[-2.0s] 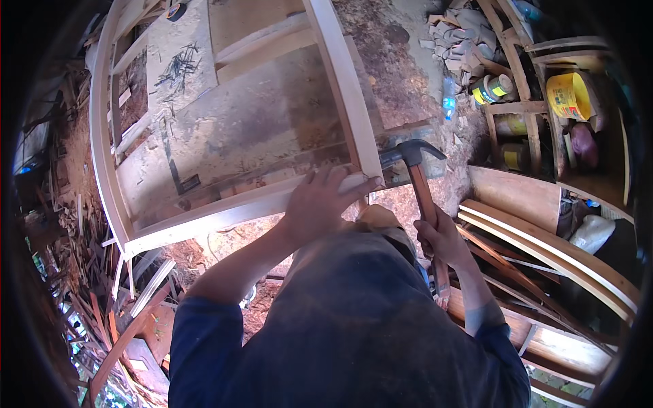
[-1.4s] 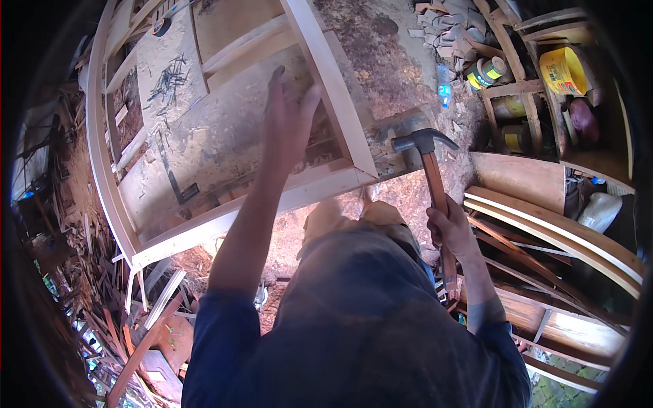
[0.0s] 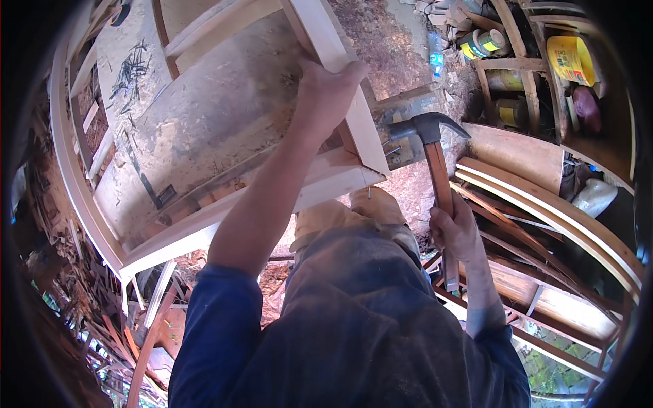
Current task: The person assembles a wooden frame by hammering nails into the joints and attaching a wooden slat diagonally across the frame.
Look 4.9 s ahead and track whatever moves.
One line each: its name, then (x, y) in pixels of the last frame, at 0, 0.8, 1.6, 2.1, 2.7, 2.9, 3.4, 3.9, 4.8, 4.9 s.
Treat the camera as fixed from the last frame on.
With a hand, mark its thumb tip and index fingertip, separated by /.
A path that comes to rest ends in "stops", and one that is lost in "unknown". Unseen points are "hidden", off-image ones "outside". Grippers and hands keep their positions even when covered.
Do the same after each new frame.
claw hammer with wooden handle: (438, 171) (449, 166) (463, 156) (482, 165) (502, 150) (471, 151) (434, 181) (420, 182) (412, 181) (459, 163)
L-shaped wooden frame: (367, 151) (367, 149) (363, 152) (365, 151) (359, 149) (360, 151) (354, 149) (346, 154) (335, 147) (336, 149)
left hand: (362, 66)/(331, 51) (363, 69)/(334, 59) (356, 70)/(340, 63) (360, 71)/(338, 63) (347, 71)/(325, 63) (346, 70)/(330, 63) (336, 72)/(326, 68) (334, 74)/(321, 68) (306, 198)/(288, 183) (309, 197)/(289, 181)
right hand: (432, 210)/(434, 211) (442, 203)/(444, 202) (458, 195)/(458, 196) (475, 201)/(472, 207) (503, 178)/(495, 186) (470, 181)/(465, 182) (467, 192)/(462, 190) (436, 218)/(435, 203) (435, 214)/(433, 195) (458, 208)/(455, 196)

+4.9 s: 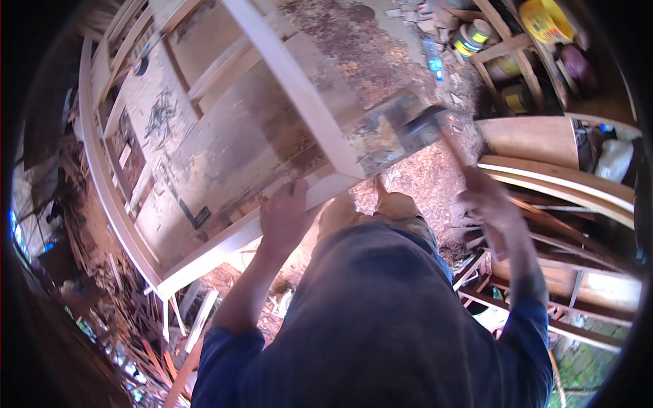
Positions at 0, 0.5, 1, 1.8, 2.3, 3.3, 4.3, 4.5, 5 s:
claw hammer with wooden handle: (454, 151) (486, 142) (522, 143) (412, 186) (455, 158) (428, 191) (452, 193) (457, 168) (395, 181)
right hand: (462, 193)/(459, 184) (482, 178)/(480, 173) (503, 158)/(498, 157) (410, 224)/(413, 211) (451, 197)/(453, 191) (454, 224)/(449, 209) (460, 227)/(460, 214) (466, 198)/(467, 190) (408, 208)/(414, 203)

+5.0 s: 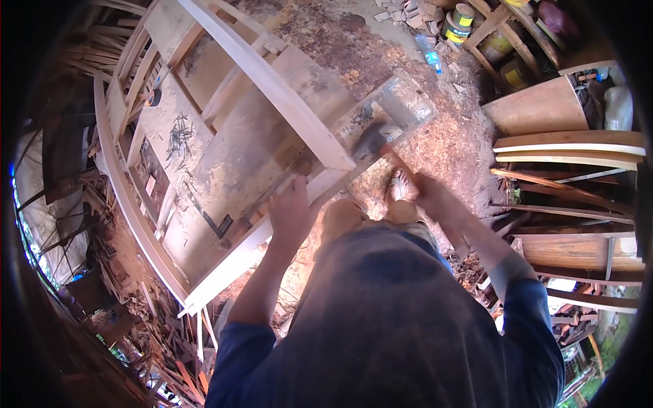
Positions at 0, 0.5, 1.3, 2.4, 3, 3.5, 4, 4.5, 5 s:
claw hammer with wooden handle: (399, 164) (414, 210) (364, 280) (358, 328) (343, 204) (357, 225) (323, 215) (331, 229) (331, 206)
L-shaped wooden frame: (331, 154) (320, 151) (341, 145) (340, 138) (336, 126) (332, 128) (331, 120) (330, 121) (331, 127)
left hand: (328, 194)/(303, 182) (290, 105)/(290, 96) (324, 100)/(317, 98) (319, 92)/(308, 91) (316, 84)/(308, 83) (311, 84)/(300, 84) (311, 77)/(301, 77) (311, 80)/(302, 79) (312, 83)/(305, 82)
right hand: (416, 188)/(421, 182) (405, 231)/(405, 238) (360, 279)/(346, 280) (369, 310)/(360, 300) (336, 209)/(322, 210) (341, 235)/(331, 237) (310, 219)/(300, 228) (327, 227)/(313, 230) (343, 242)/(328, 243)

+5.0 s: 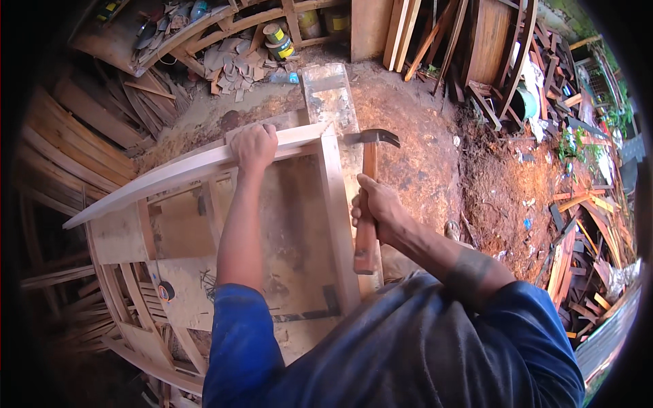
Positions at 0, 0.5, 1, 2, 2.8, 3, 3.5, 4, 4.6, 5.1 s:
claw hammer with wooden handle: (369, 166) (370, 162) (406, 156) (427, 169) (406, 113) (390, 67) (352, 61) (356, 62) (396, 114) (449, 195)
L-shaped wooden frame: (307, 136) (300, 138) (315, 141) (309, 143) (304, 152) (305, 158) (305, 159) (306, 161) (302, 149) (335, 250)
left hand: (266, 123)/(260, 134) (257, 124)/(251, 135) (268, 131)/(261, 144) (253, 139)/(247, 148) (306, 168)/(302, 174) (302, 180)/(299, 183) (302, 183)/(297, 185) (302, 187)/(300, 185) (305, 168)/(298, 162) (348, 341)/(348, 337)
right hand: (404, 171)/(400, 186) (385, 169)/(380, 182) (408, 169)/(403, 185) (426, 178)/(430, 193) (425, 119)/(422, 129) (401, 75)/(405, 85) (361, 77)/(365, 89) (363, 72)/(370, 84) (408, 122)/(418, 124) (472, 173)/(476, 176)

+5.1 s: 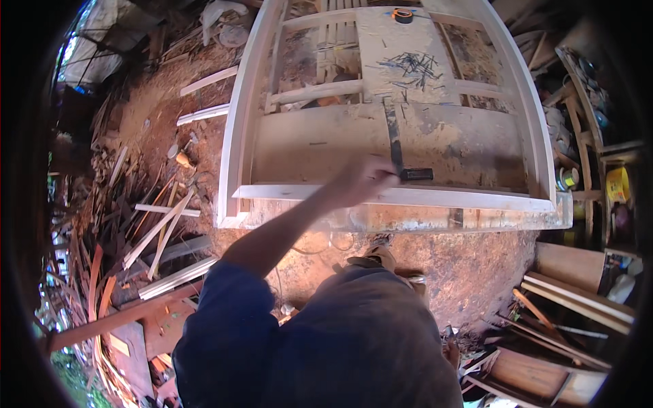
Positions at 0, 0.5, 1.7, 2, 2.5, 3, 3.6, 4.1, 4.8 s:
claw hammer with wooden handle: (463, 310) (389, 336) (239, 288) (216, 266) (226, 266) (221, 260) (217, 265) (218, 294) (262, 254)
L-shaped wooden frame: (541, 189) (516, 219) (430, 140) (469, 148) (367, 186) stops
long mitred wooden rail: (243, 87) (243, 87) (243, 87) (243, 87) (243, 87) (243, 87) (273, 106) (286, 105) (271, 112)
left hand: (395, 182)/(393, 183) (280, 201)/(294, 174) (281, 205)/(312, 191) (308, 223)/(340, 202) (220, 178)/(243, 174) (227, 166)/(245, 168) (276, 15)/(278, 15) (287, 10)/(290, 12) (316, 26)/(330, 21)
right hand: (451, 339)/(449, 343) (384, 337)/(379, 343) (232, 283)/(229, 283) (213, 259)/(208, 259) (223, 261)/(218, 260) (222, 255)/(216, 255) (210, 246)/(210, 249) (212, 272)/(214, 277) (242, 266)/(246, 268)

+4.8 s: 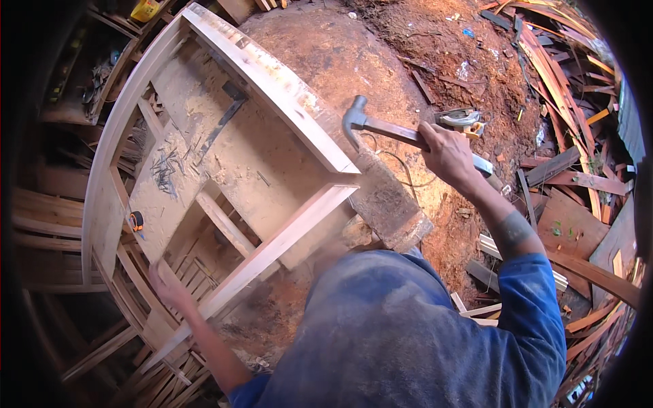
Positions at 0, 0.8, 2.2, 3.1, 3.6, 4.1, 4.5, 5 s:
claw hammer with wooden handle: (396, 133) (390, 114) (378, 107) (387, 111) (387, 118) (401, 139) (366, 127) (385, 98)
L-shaped wooden frame: (250, 73) (250, 71) (249, 70) (250, 64) (249, 68) (245, 82) (266, 77) (266, 77)
left hand: (164, 267)/(156, 260) (351, 143)/(348, 137) (344, 121)/(334, 122) (359, 128)/(341, 134) (360, 112)/(332, 124) (366, 133)/(347, 131) (313, 160)/(308, 137) (316, 206)/(326, 172)
right hand: (428, 142)/(425, 135) (469, 88)/(458, 94) (441, 69)/(436, 74) (445, 85)/(440, 94) (448, 104)/(444, 108) (489, 118)/(442, 130) (378, 140)/(386, 136) (387, 118)/(390, 119)

